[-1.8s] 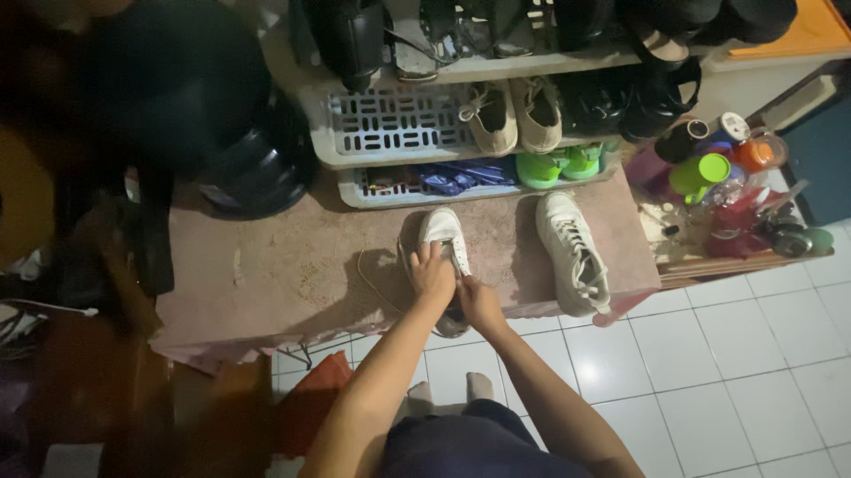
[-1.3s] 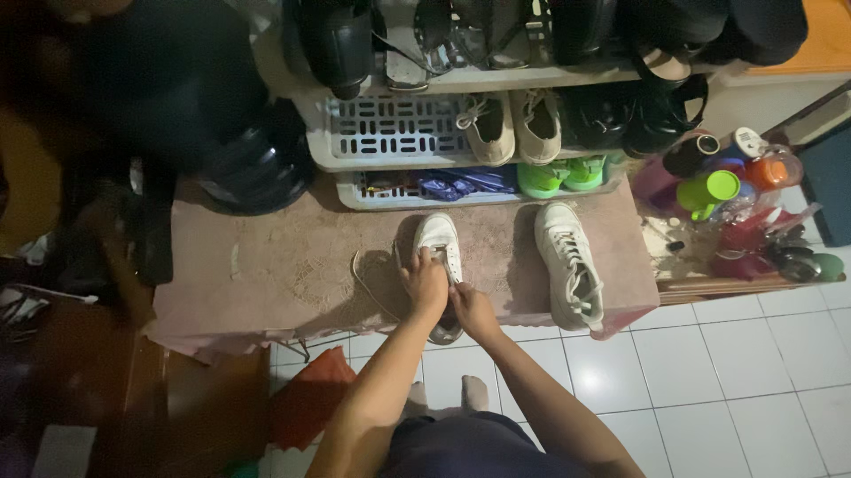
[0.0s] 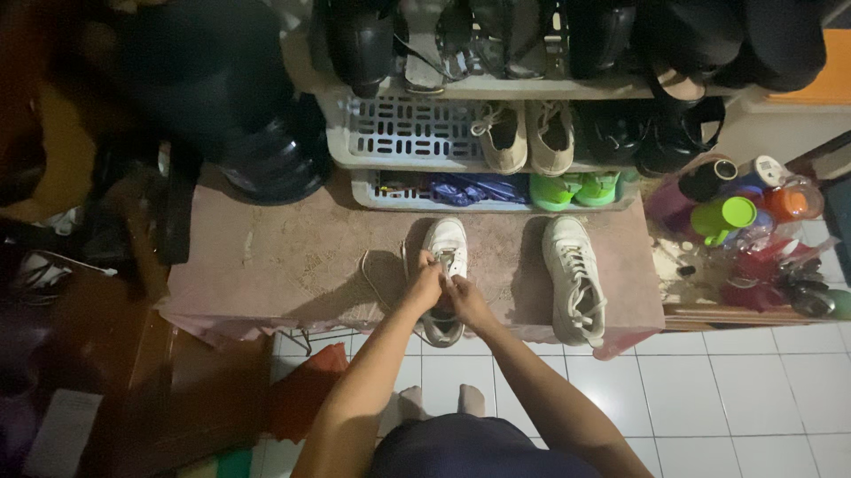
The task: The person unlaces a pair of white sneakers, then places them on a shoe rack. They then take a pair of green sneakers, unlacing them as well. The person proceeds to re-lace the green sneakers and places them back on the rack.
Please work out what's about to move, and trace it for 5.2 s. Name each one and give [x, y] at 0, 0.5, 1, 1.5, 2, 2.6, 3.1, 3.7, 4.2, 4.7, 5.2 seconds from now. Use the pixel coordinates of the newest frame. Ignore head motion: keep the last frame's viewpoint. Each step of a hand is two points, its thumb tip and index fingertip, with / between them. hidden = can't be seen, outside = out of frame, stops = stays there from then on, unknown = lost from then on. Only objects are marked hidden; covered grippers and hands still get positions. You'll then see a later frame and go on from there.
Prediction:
white shoelace: [423, 276] [444, 297] [419, 291] [387, 269] [379, 240] [391, 213] [411, 207] [393, 208] [394, 248] stops
left hand: [437, 278]/[442, 270] [447, 299]/[441, 295] [426, 276]/[432, 285] [376, 256]/[377, 269] [355, 262]/[342, 258] [361, 238]/[360, 235] [399, 266]/[397, 266] [389, 269]/[397, 261] [413, 257]/[411, 251] [437, 256]/[432, 248] [435, 261]/[436, 254]
right hand: [446, 280]/[441, 289] [470, 288]/[470, 302] [407, 324]/[397, 329] [435, 272]/[434, 254] [397, 215]/[400, 208] [408, 188]/[400, 178] [418, 173]/[408, 160] [376, 172]/[374, 145] [435, 284]/[446, 267] stops

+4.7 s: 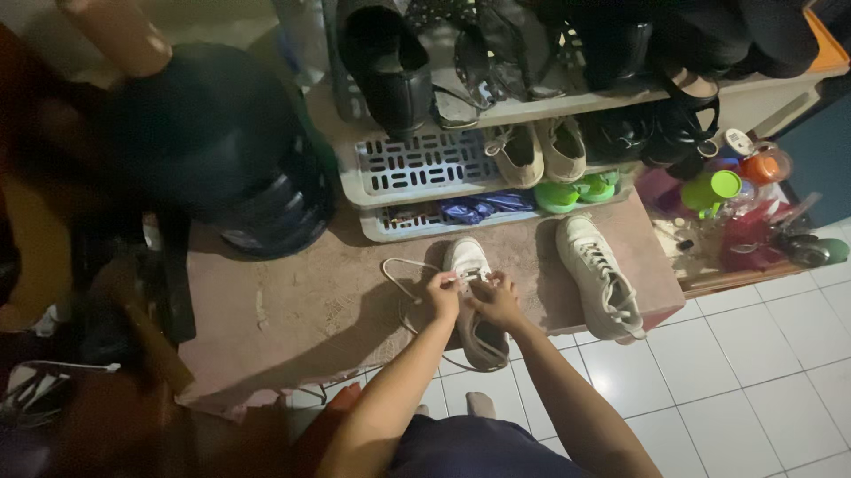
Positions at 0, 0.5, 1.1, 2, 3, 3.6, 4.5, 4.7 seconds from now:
white shoelace: [418, 278] [420, 277] [424, 275] [434, 273] [415, 273] [449, 297] [549, 357] [568, 365]
left hand: [461, 277]/[455, 270] [459, 283]/[458, 276] [465, 278]/[461, 274] [413, 256]/[412, 248] [384, 258]/[388, 251] [466, 312]/[470, 301] [475, 310]/[459, 309] [472, 306]/[459, 309]
right hand: [467, 305]/[472, 283] [468, 304]/[472, 283] [469, 288]/[471, 280] [478, 287]/[481, 280] [488, 297]/[492, 291] [497, 306]/[497, 306] [641, 417]/[645, 422] [685, 442]/[685, 446]

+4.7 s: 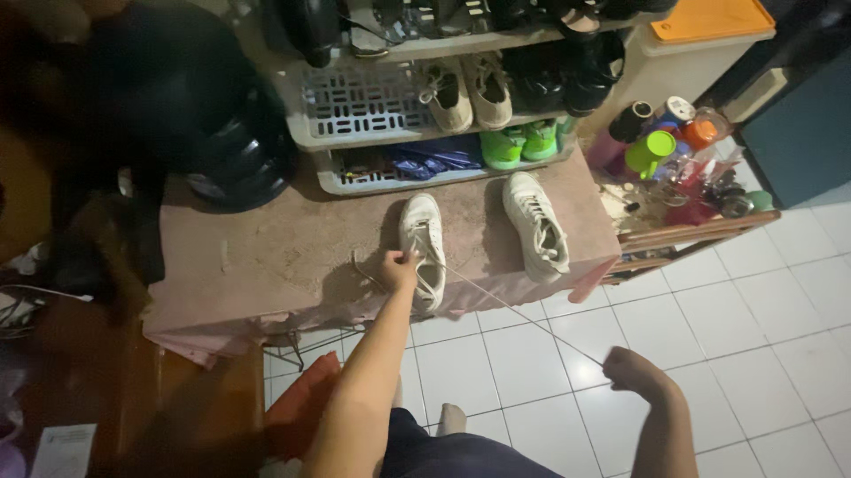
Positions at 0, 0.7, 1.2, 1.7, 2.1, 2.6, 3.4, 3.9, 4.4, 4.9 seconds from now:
white shoelace: [503, 303] [469, 289] [361, 263] [340, 256] [409, 229] [432, 190] [429, 213] [401, 230] stops
left hand: [415, 250]/[404, 253] [432, 263]/[423, 248] [344, 215]/[355, 221] [293, 220]/[290, 224] [397, 245]/[393, 234] [391, 172]/[396, 180] [425, 219]/[420, 227] [419, 230]/[431, 235] [415, 229]/[428, 235] [423, 233]/[430, 231]
right hand: [603, 367]/[604, 372] [550, 303]/[552, 302] [411, 248]/[417, 254] [425, 261]/[424, 262] [443, 225]/[443, 239] [507, 199]/[503, 208] [485, 209]/[479, 215] [443, 224]/[441, 218] [438, 221]/[438, 215] [434, 228]/[437, 224]

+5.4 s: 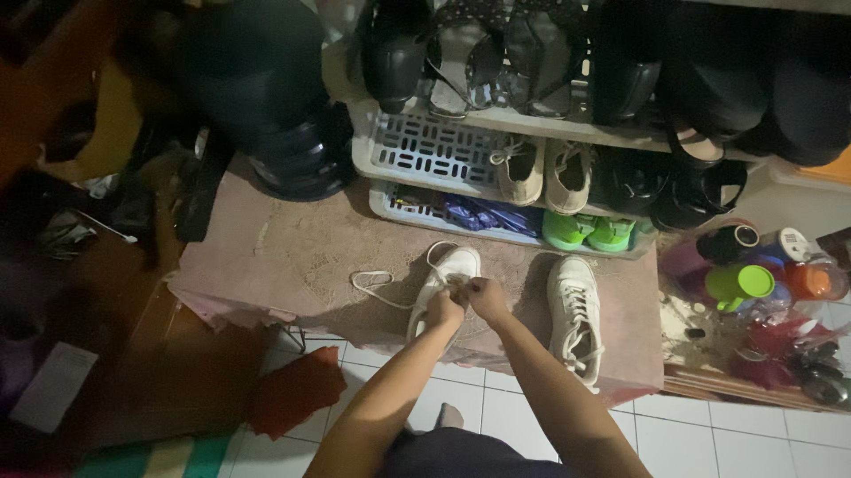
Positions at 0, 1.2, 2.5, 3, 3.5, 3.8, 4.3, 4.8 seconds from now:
white low-top sneaker: [443, 299] [426, 305] [430, 321] [432, 313] [436, 305] [437, 305] [442, 306] [428, 318]
white shoelace: [429, 278] [416, 270] [348, 313] [362, 311] [381, 295] [381, 295] [413, 288] [467, 312]
left hand: [463, 296]/[457, 293] [439, 337]/[441, 337] [262, 314]/[252, 319] [294, 325]/[295, 324] [422, 341]/[423, 326] [429, 333]/[424, 308] [439, 325]/[429, 323] [455, 323]/[446, 305]
right hand: [465, 288]/[467, 291] [441, 237]/[438, 235] [493, 275]/[476, 277] [453, 299]/[459, 293] [443, 301]/[454, 297] [443, 298]/[452, 288] [466, 282]/[465, 286] [515, 272]/[499, 276]

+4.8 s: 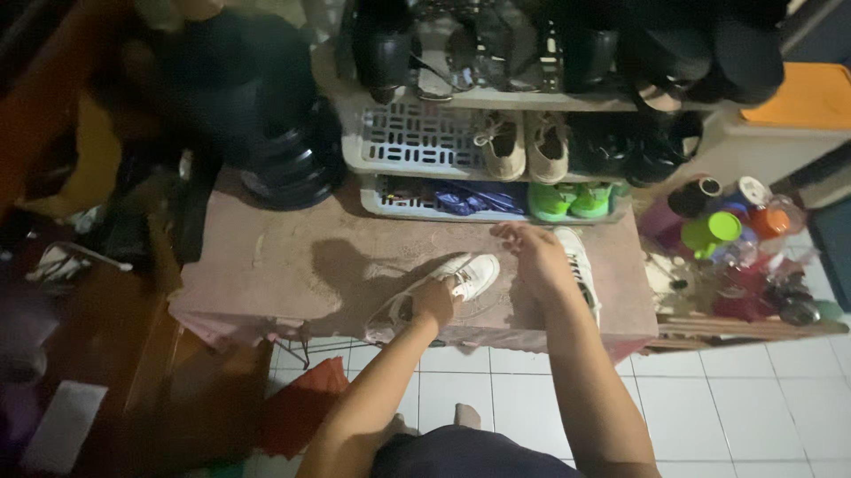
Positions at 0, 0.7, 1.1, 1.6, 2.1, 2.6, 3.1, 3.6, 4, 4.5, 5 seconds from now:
white shoelace: [481, 259] [473, 289] [474, 278] [458, 253] [454, 267] [454, 266] [455, 266] [453, 265] [452, 272] [405, 286] [344, 307]
left hand: [460, 297]/[449, 283] [482, 254]/[508, 265] [486, 245]/[507, 258] [440, 186]/[459, 186] [448, 295]/[447, 297] [440, 291]/[450, 292] [450, 302]/[451, 295] [455, 288]/[451, 288] [452, 295]/[449, 297] [345, 273]/[350, 280] [227, 293]/[233, 302]
right hand: [515, 231]/[501, 237] [499, 291]/[503, 281] [488, 277]/[478, 277] [489, 340]/[488, 342] [474, 295]/[473, 296] [461, 297]/[463, 297] [455, 298]/[461, 298] [457, 299]/[461, 299] [465, 294]/[461, 295] [486, 270]/[471, 279] [475, 279]/[467, 284]

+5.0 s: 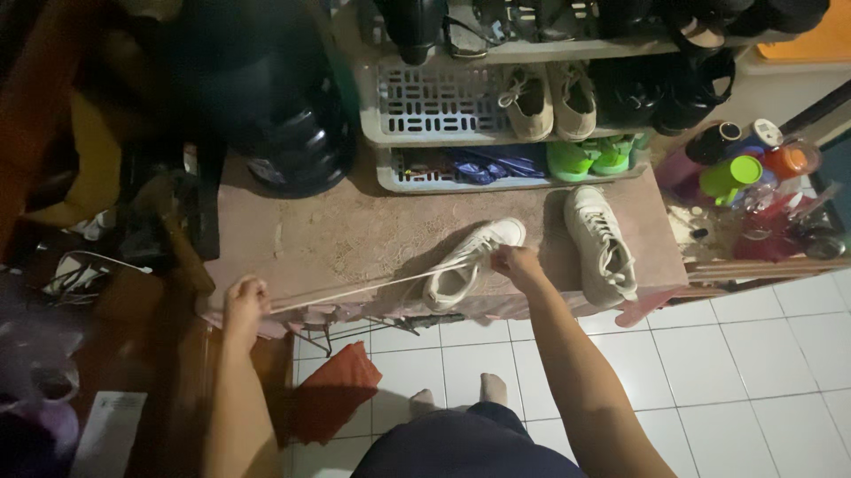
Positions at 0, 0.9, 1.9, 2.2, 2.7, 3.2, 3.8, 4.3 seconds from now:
white low-top sneaker: [472, 263] [483, 255] [498, 254] [498, 254] [498, 254] [495, 254] [497, 251] [501, 249]
white shoelace: [379, 284] [465, 252] [457, 251] [462, 245] [467, 263] [467, 262] [470, 258] [478, 258]
left hand: [262, 280]/[269, 289] [476, 253]/[475, 248] [453, 249]/[457, 254] [447, 283]/[449, 292] [469, 303]/[465, 305] [476, 264]/[477, 261] [488, 259]/[487, 255] [489, 265]/[488, 255]
right hand: [504, 245]/[495, 250] [464, 287]/[479, 300] [463, 243]/[452, 260] [486, 196]/[467, 204] [442, 229]/[439, 228] [500, 269]/[501, 256] [499, 258]/[495, 254] [507, 257]/[498, 256]

